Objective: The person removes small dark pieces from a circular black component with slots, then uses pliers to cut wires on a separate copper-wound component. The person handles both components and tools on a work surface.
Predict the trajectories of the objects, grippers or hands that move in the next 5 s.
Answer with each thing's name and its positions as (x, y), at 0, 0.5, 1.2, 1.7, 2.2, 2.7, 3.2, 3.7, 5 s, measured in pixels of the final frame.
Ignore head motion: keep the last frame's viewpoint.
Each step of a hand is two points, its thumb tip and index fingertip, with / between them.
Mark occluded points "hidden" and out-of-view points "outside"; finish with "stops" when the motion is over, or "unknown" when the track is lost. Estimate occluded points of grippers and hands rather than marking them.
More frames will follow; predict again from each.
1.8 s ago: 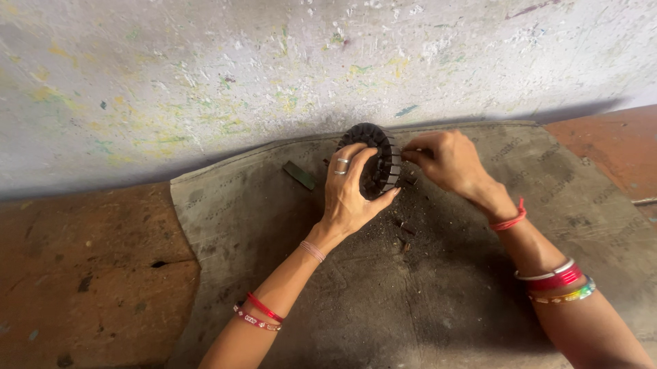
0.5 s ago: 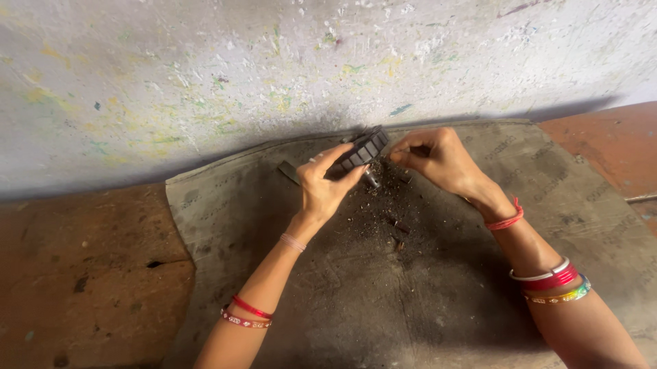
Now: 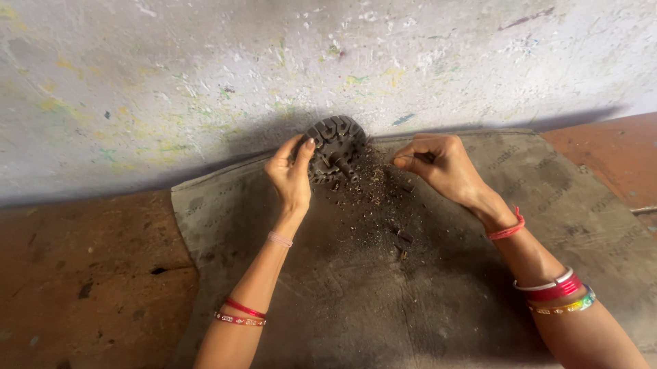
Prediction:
black slotted circular motor stator: (334, 150) (352, 168) (354, 166) (355, 167) (358, 167) (366, 179) (370, 181) (358, 174) (368, 180)
left hand: (311, 144)/(306, 134) (328, 153)/(329, 145) (332, 150)/(345, 140) (351, 158)/(351, 141) (366, 167)/(358, 145) (378, 187)/(364, 159) (377, 193)/(361, 167) (374, 182)/(356, 161) (374, 188)/(360, 166)
right hand: (398, 166)/(393, 160) (418, 133)/(414, 142) (388, 164)/(382, 174) (395, 161)/(391, 169) (405, 155)/(400, 164) (418, 134)/(411, 141) (404, 162)/(389, 153) (399, 148)/(384, 144) (395, 192)/(413, 199)

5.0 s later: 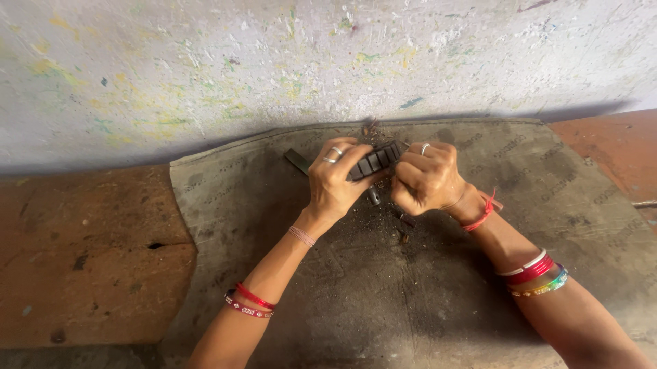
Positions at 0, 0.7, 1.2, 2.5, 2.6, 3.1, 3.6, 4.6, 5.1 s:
left hand: (381, 170)/(368, 147) (379, 168)/(374, 148) (386, 168)/(377, 150) (387, 174)/(373, 142) (392, 180)/(371, 141) (412, 193)/(365, 132) (394, 207)/(383, 131) (402, 187)/(385, 137) (405, 188)/(382, 141)
right hand: (402, 174)/(420, 182) (385, 172)/(398, 175) (390, 170)/(400, 176) (399, 157)/(413, 165) (401, 157)/(411, 161) (415, 161)/(406, 153) (408, 151)/(410, 162) (423, 151)/(419, 162) (416, 140)/(410, 152)

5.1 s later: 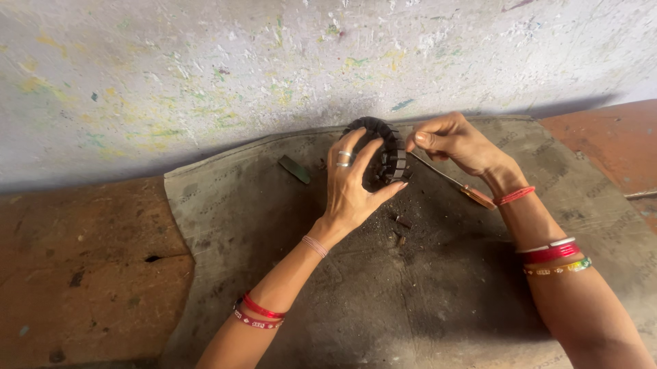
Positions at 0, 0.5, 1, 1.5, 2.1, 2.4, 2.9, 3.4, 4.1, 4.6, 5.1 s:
left hand: (404, 186)/(380, 140) (404, 184)/(381, 142) (403, 185)/(384, 142) (404, 183)/(383, 143) (404, 190)/(372, 130) (405, 189)/(373, 130) (403, 192)/(371, 133) (403, 191)/(373, 131) (405, 191)/(375, 133) (405, 193)/(373, 130) (401, 200)/(364, 125)
right hand: (413, 139)/(408, 151) (420, 128)/(417, 142) (418, 117)/(411, 133) (408, 148)/(405, 158) (430, 105)/(420, 101) (428, 112)/(417, 125) (426, 133)/(421, 146) (418, 124)/(417, 132) (412, 114)/(401, 117) (414, 128)/(408, 130) (416, 150)/(412, 138)

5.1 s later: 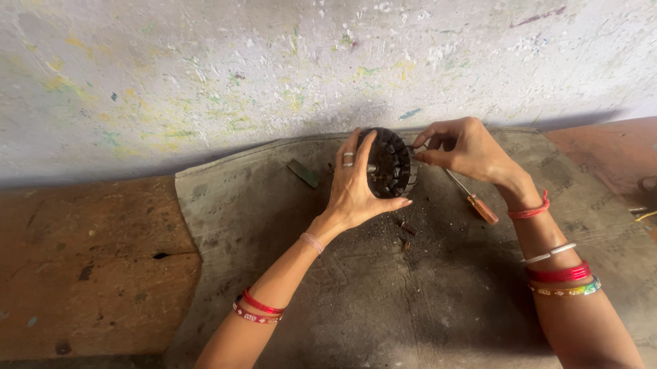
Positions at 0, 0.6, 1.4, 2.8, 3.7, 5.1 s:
right hand: (421, 158)/(417, 147) (410, 170)/(400, 168) (435, 117)/(429, 123) (415, 135)/(415, 131) (416, 132)/(407, 141) (413, 132)/(403, 143)

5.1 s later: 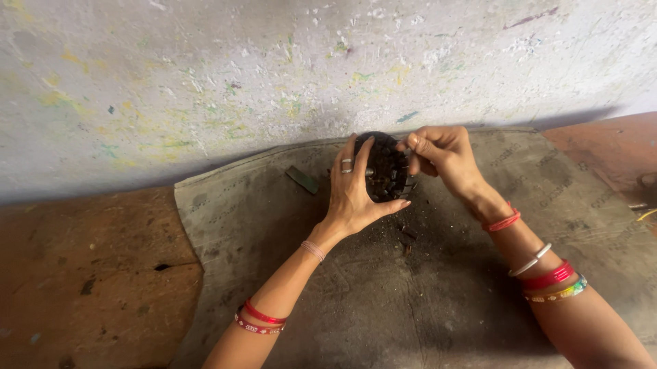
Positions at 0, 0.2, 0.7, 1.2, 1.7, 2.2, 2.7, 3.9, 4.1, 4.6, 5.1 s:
right hand: (409, 137)/(400, 148) (413, 148)/(404, 138) (414, 154)/(416, 149) (414, 145)/(414, 141) (417, 144)/(417, 147) (420, 132)/(417, 129) (427, 143)/(414, 142) (422, 133)/(420, 142) (417, 128)/(409, 138) (410, 160)/(399, 147) (412, 144)/(402, 150)

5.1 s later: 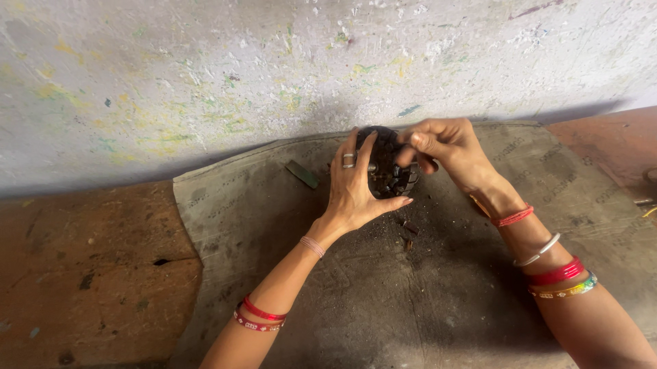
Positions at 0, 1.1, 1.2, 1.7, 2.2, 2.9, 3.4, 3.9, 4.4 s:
black slotted circular motor stator: (387, 163) (388, 162) (386, 163) (386, 162) (387, 163) (386, 163) (383, 165) (385, 165) (354, 151)
left hand: (407, 205)/(372, 135) (407, 204)/(371, 134) (407, 203)/(371, 134) (407, 203)/(370, 133) (408, 202)/(372, 133) (407, 203)/(372, 134) (406, 208)/(364, 130) (406, 204)/(366, 131) (372, 191)/(338, 121)
right hand: (414, 136)/(404, 142) (410, 141)/(405, 133) (407, 147)/(400, 145) (426, 144)/(417, 143) (417, 136)/(416, 131) (440, 132)/(428, 146) (412, 131)/(404, 120) (421, 154)/(412, 130) (384, 152)/(356, 130)

